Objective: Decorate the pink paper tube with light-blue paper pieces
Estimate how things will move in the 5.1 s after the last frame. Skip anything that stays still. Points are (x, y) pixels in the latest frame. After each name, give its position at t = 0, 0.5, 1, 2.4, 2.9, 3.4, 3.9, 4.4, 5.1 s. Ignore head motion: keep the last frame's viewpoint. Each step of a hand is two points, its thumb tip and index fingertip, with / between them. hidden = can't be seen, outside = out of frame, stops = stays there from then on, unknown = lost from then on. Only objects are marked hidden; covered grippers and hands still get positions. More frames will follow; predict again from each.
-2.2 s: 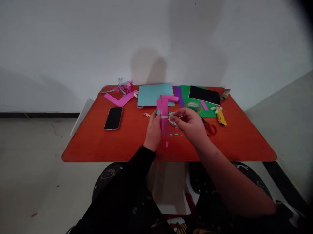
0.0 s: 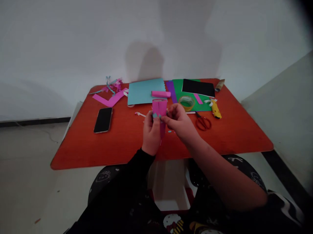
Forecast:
right hand: (161, 117)/(171, 113) (166, 110)/(171, 112) (167, 114)/(168, 113) (166, 115)/(166, 116) (165, 114)/(163, 114) (164, 115)/(171, 111) (166, 114)/(173, 107) (168, 115)/(174, 110) (163, 131)/(157, 127)

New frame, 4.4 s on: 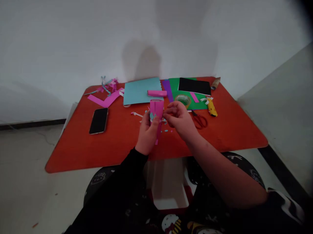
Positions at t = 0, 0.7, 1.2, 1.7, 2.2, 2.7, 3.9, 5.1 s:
wide pink paper tube: (153, 116) (150, 117) (146, 117) (151, 117) (157, 116) (158, 116) (160, 119) (151, 119)
white tape backing strip: hidden (152, 117) (148, 118) hidden hidden hidden (162, 121) (152, 119)
right hand: (163, 115)/(169, 109) (160, 130)/(154, 127) (163, 127)/(159, 127) (160, 115)/(169, 113) (163, 115)/(172, 113) (163, 117)/(170, 114) (166, 113)/(172, 106) (164, 120)/(167, 118)

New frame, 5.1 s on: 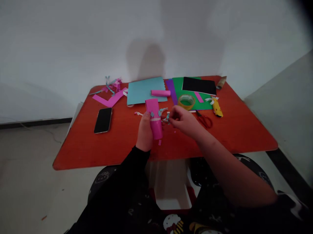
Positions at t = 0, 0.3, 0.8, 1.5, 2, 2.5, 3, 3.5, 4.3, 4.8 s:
wide pink paper tube: (155, 119) (160, 120) (161, 119) (161, 118) (163, 121) (160, 120) (161, 119) (163, 120) (160, 121) (156, 126)
white tape backing strip: (156, 120) (162, 122) (163, 122) (163, 122) (163, 122) (160, 120) (162, 119) (164, 120) (161, 122) (157, 128)
left hand: (148, 110)/(159, 114) (158, 112)/(163, 114) (161, 112)/(162, 114) (163, 113)/(163, 113) (159, 113)/(165, 117) (149, 109)/(167, 113) (156, 110)/(165, 112) (160, 113)/(164, 110) (153, 114)/(161, 109) (160, 118)/(159, 108)
right hand: (168, 120)/(171, 119) (166, 114)/(175, 111) (165, 116)/(173, 114) (165, 113)/(173, 110) (164, 114)/(172, 108) (172, 106)/(169, 108) (166, 126)/(162, 125) (164, 129)/(163, 128) (161, 129)/(159, 129) (156, 135)/(155, 134)

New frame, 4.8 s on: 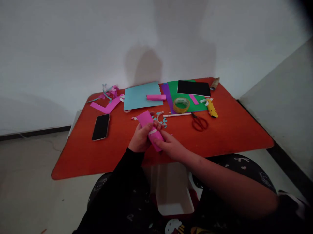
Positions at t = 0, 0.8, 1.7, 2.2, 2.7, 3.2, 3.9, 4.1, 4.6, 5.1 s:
wide pink paper tube: (151, 131) (144, 128) (151, 131) (151, 129) (152, 130) (152, 129) (150, 130) (149, 130) (146, 127) (151, 128)
white tape backing strip: (153, 132) (146, 128) (152, 132) (152, 131) (153, 131) (153, 132) (152, 132) (151, 131) (148, 131) (153, 130)
left hand: (154, 123)/(153, 113) (144, 119)/(145, 107) (149, 124)/(152, 110) (150, 120)/(153, 113) (152, 122)/(155, 115) (154, 123)/(156, 112) (154, 123)/(152, 118) (152, 123)/(150, 115) (143, 116)/(149, 112) (149, 118)/(150, 112)
right hand: (152, 140)/(151, 138) (164, 127)/(164, 128) (160, 121)/(160, 123) (157, 122)/(160, 124) (157, 124)/(161, 126) (156, 125)/(162, 126) (157, 120)/(166, 118) (159, 120)/(164, 119) (155, 132)/(147, 125) (169, 115)/(166, 111)

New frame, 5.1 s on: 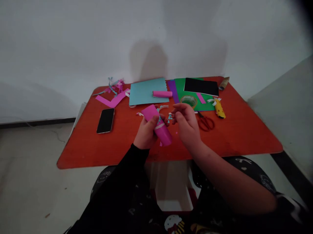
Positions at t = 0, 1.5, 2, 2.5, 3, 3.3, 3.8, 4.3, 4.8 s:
wide pink paper tube: (157, 125) (157, 125) (156, 122) (156, 124) (157, 125) (157, 124) (162, 119) (169, 112) (168, 113)
white tape backing strip: (159, 126) (157, 125) (157, 123) (157, 124) (158, 124) (158, 124) (164, 119) (170, 112) (170, 112)
left hand: (157, 114)/(157, 108) (149, 115)/(159, 105) (158, 115)/(156, 106) (156, 115)/(157, 106) (153, 116)/(159, 105) (158, 115)/(158, 105) (146, 107)/(158, 109) (163, 125)/(163, 117) (163, 127)/(164, 115)
right hand: (177, 112)/(174, 108) (164, 125)/(161, 131) (158, 136)/(159, 131) (161, 135)/(160, 139) (164, 133)/(158, 145) (159, 132)/(158, 142) (169, 127)/(158, 136) (169, 123)/(167, 127) (171, 123)/(166, 129)

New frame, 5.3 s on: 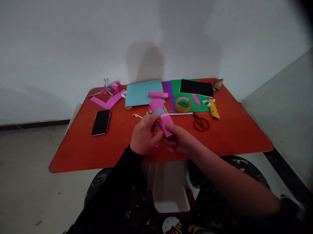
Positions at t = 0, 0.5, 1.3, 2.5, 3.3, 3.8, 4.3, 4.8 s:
wide pink paper tube: (163, 117) (162, 117) (163, 117) (163, 120) (169, 116) (161, 135) (169, 123) (171, 117)
white tape backing strip: (165, 115) (164, 115) (165, 116) (163, 118) (159, 122) (159, 124) (144, 124) (153, 111)
left hand: (158, 129)/(161, 119) (158, 131)/(161, 119) (157, 131)/(159, 126) (156, 124)/(158, 125) (148, 113)/(149, 116) (151, 117)/(149, 121) (135, 107)/(135, 118) (153, 118)/(152, 113)
right hand: (164, 125)/(160, 133) (165, 126)/(160, 133) (165, 126)/(161, 134) (167, 127)/(164, 134) (178, 121)/(168, 132) (171, 143)/(165, 146) (173, 134)/(173, 134) (171, 127)/(172, 128)

